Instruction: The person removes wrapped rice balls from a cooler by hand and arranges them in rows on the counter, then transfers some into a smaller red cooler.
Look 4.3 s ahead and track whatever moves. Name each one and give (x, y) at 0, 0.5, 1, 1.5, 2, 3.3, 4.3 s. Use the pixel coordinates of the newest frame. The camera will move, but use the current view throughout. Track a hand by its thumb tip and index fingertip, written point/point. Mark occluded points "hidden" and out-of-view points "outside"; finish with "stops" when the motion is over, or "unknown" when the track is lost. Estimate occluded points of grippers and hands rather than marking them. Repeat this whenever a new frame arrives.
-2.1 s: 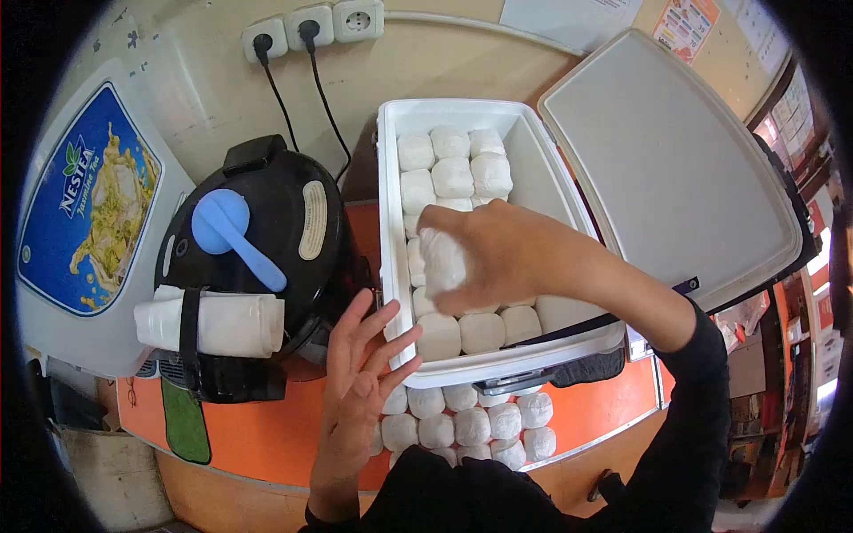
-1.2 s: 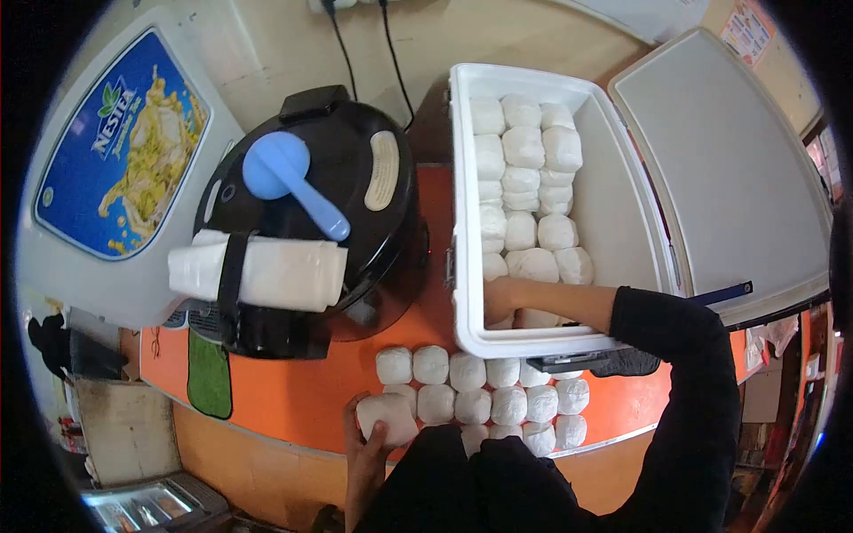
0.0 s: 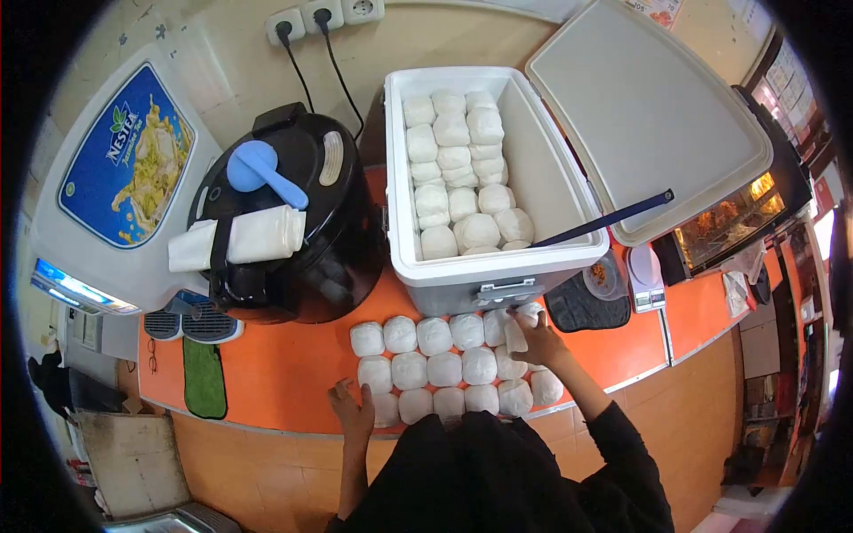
white wrapped rice ball: (462, 204) (462, 204) (463, 155) (360, 232) (436, 359) (428, 333) hidden
white wrapped rice ball: (432, 203) (432, 203) (432, 203) (432, 203) (428, 201) (484, 343) (484, 343)
white wrapped rice ball: hidden hidden hidden hidden hidden (451, 207) (376, 240)
left hand: (366, 389)/(350, 380) (412, 303)/(408, 299) (394, 229)/(394, 207) (339, 235)/(373, 212) (428, 347)/(426, 347) (449, 342)/(439, 327) (345, 212)/(361, 207)
right hand: (512, 358)/(514, 313) (482, 212)/(475, 198) (460, 182)/(458, 157) (431, 199)/(420, 175) (435, 223)/(426, 191) (471, 240)/(478, 240) (412, 173)/(415, 168)

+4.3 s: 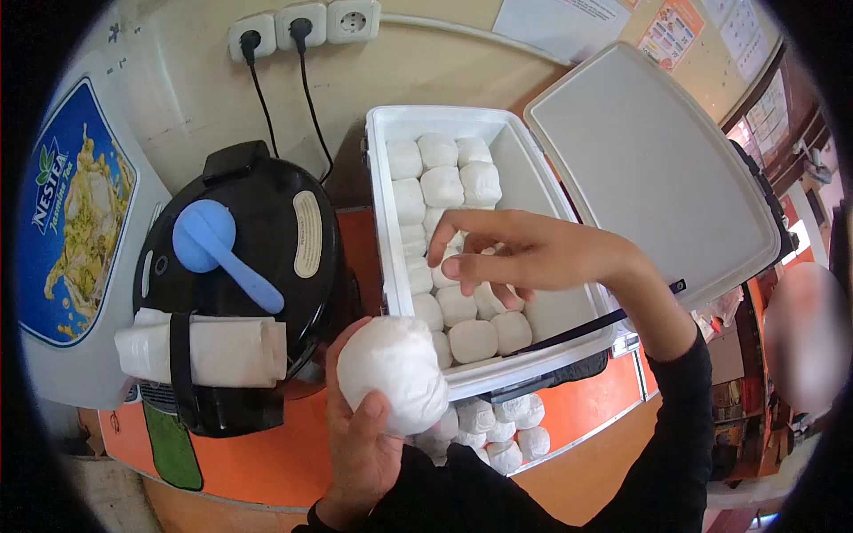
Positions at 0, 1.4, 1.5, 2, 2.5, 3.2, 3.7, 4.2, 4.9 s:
white wrapped rice ball: (392, 376) (397, 422) stops
white wrapped rice ball: (473, 341) (517, 436) stops
white wrapped rice ball: hidden (500, 296) (500, 296) (500, 296) (480, 289) (402, 313) (335, 458) (413, 476) (451, 459)
white wrapped rice ball: hidden hidden hidden (509, 331) (509, 331) (509, 331) (498, 316) (528, 461) (486, 451)
left hand: (380, 395)/(367, 332) (413, 429)/(401, 413) (421, 433)/(413, 418) (406, 449)/(402, 453) (410, 407)/(402, 400) (405, 316)/(364, 260) (289, 456)/(311, 396) (415, 461)/(405, 447) (462, 451)/(431, 440)
right hand: (452, 311)/(438, 282) (506, 451)/(530, 422) (512, 446)/(534, 418) (499, 302)/(500, 274) (491, 317)/(474, 270) (478, 299)/(482, 284) (490, 343)/(489, 298) (523, 485)/(505, 449) (514, 458)/(519, 439)

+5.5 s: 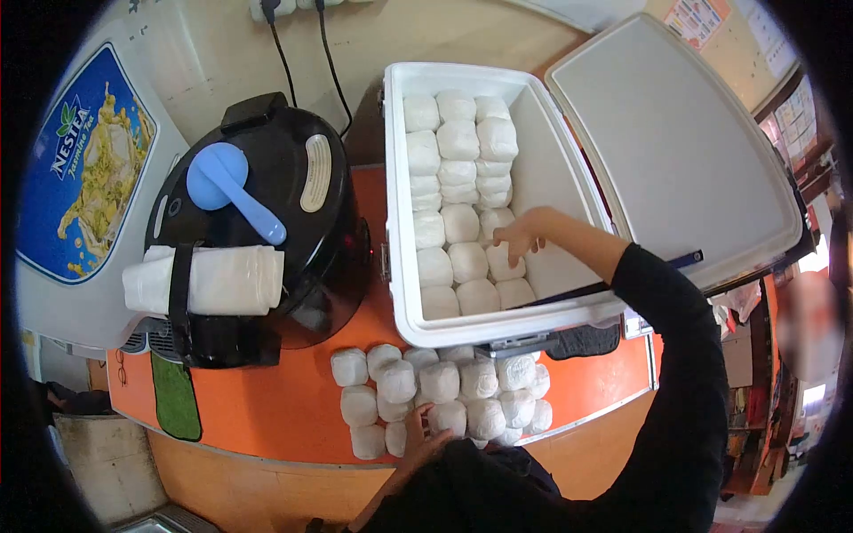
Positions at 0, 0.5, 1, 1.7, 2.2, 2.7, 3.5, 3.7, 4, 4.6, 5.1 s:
white wrapped rice ball: (505, 261) (491, 224) (345, 259) (404, 431) (406, 443) (346, 393) (353, 377) stops
white wrapped rice ball: hidden hidden hidden (496, 231) (532, 206) (404, 437) (408, 423) stops
white wrapped rice ball: hidden hidden hidden hidden hidden hidden hidden (487, 234) (487, 233) (479, 315) (466, 457)
left hand: (450, 431)/(428, 405) (356, 406)/(374, 358) (387, 331)/(363, 249) (425, 436)/(391, 410) (421, 439)/(392, 419) (359, 383)/(336, 363) (362, 376)/(337, 364) (360, 375)/(336, 364) (361, 375)/(335, 361) (408, 413)/(409, 324) (460, 467)/(437, 398)
right hand: (511, 268)/(499, 245) (503, 263)/(489, 224) (489, 230)/(464, 218) (485, 250)/(479, 212) (525, 249)/(512, 198) (406, 471)/(388, 432) (506, 249)/(495, 230) (489, 259)/(486, 220) (483, 254)/(473, 210) (479, 358)/(475, 260) (510, 479)/(503, 441)

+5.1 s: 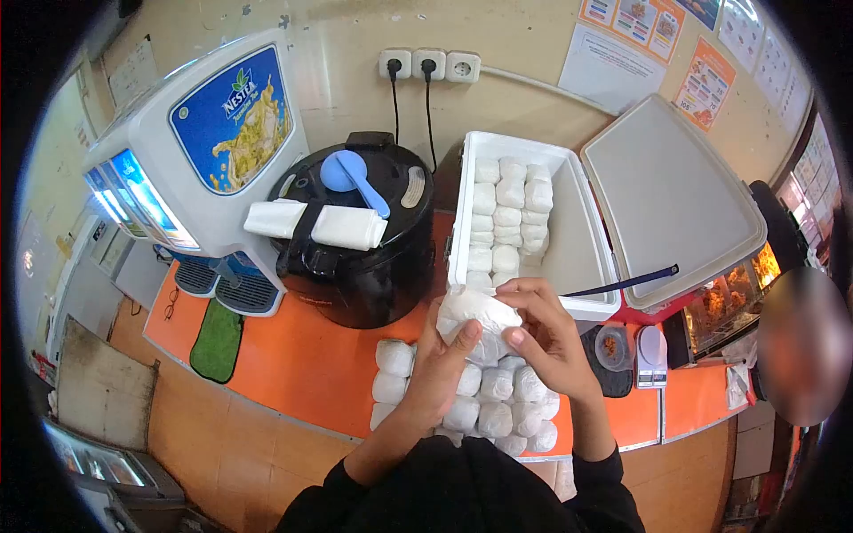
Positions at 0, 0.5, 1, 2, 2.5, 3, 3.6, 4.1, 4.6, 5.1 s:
white wrapped rice ball: (477, 324) (484, 365) (473, 395) (379, 401) (396, 397) (397, 393) (398, 391) (395, 397) stops
white wrapped rice ball: hidden hidden hidden hidden (538, 316) (538, 316) (540, 316) (532, 267) (432, 418) (341, 424)
white wrapped rice ball: hidden hidden hidden hidden (529, 287) (537, 299) (543, 301) (569, 274) (472, 409) (368, 363)
left hand: (473, 320)/(467, 295) (467, 358)/(475, 337) (461, 381)/(471, 364) (388, 390)/(374, 388) (402, 395)/(382, 391) (398, 380)/(379, 371) (406, 380)/(388, 372) (392, 352)/(395, 339) (434, 417)/(438, 399) (345, 421)/(338, 419)
right hand: (503, 337)/(501, 312) (509, 347)/(512, 356) (469, 366)/(481, 373) (502, 290)/(500, 277) (545, 279)/(545, 278) (539, 299)/(535, 287) (546, 311)/(529, 322) (586, 286)/(549, 269) (492, 426)/(462, 398) (371, 374)/(365, 340)

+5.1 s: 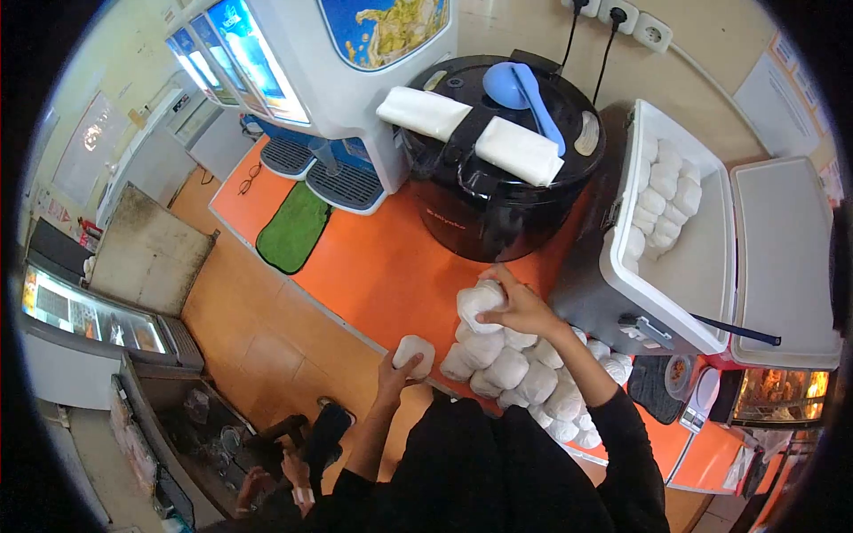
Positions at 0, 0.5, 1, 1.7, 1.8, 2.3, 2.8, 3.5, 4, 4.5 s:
white wrapped rice ball: (480, 345) (480, 345) (483, 343) (457, 280) (459, 281) (455, 285) (458, 283) stops
white wrapped rice ball: (480, 306) (442, 315) stops
white wrapped rice ball: (625, 270) (625, 270) (625, 270) (625, 270) (625, 270) (619, 271) (680, 203) (515, 300) (489, 343) (486, 343)
white wrapped rice ball: (625, 293) (625, 293) (625, 293) (625, 293) (625, 293) (625, 293) (625, 293) (611, 298) (691, 252) (577, 327)
left hand: (421, 356)/(411, 349) (427, 356)/(408, 335) (492, 351)/(468, 327) (466, 300)/(453, 266) (463, 293)/(455, 261) (451, 285)/(447, 269) (607, 197)/(615, 206) (522, 312)/(490, 276) (491, 351)/(476, 329) (493, 357)/(475, 328)
right hand: (479, 321)/(484, 281) (444, 313)/(433, 291) (564, 325)/(544, 302) (734, 337)/(724, 315) (729, 301)/(719, 283) (616, 289)/(615, 258) (674, 230)/(665, 193) (605, 312)/(607, 288) (683, 262)/(677, 224) (573, 350)/(566, 289)

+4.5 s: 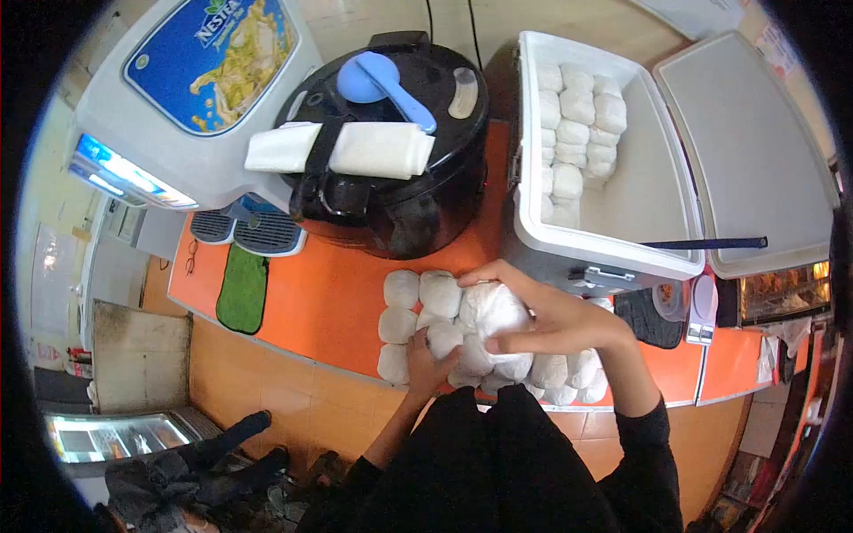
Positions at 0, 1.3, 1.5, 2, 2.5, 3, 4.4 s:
white wrapped rice ball: (444, 340) (409, 345) (403, 343) hidden hidden hidden (400, 352)
white wrapped rice ball: (496, 317) (404, 302) stops
white wrapped rice ball: (566, 181) (566, 181) (566, 181) (552, 185) (577, 122) (471, 258) (444, 339)
white wrapped rice ball: hidden hidden hidden hidden hidden (565, 183) (580, 331)
left hand: (457, 350)/(429, 327) (412, 348)/(394, 333) (406, 346)/(387, 333) (438, 286)/(433, 279) (527, 137)/(504, 121) (460, 235)/(456, 212) (456, 355)/(429, 330)
right hand: (493, 349)/(468, 282) (434, 282)/(429, 243) (587, 174)/(588, 177) (550, 207)/(550, 169) (587, 164)/(566, 96) (567, 208)/(561, 187) (585, 375)/(572, 289)

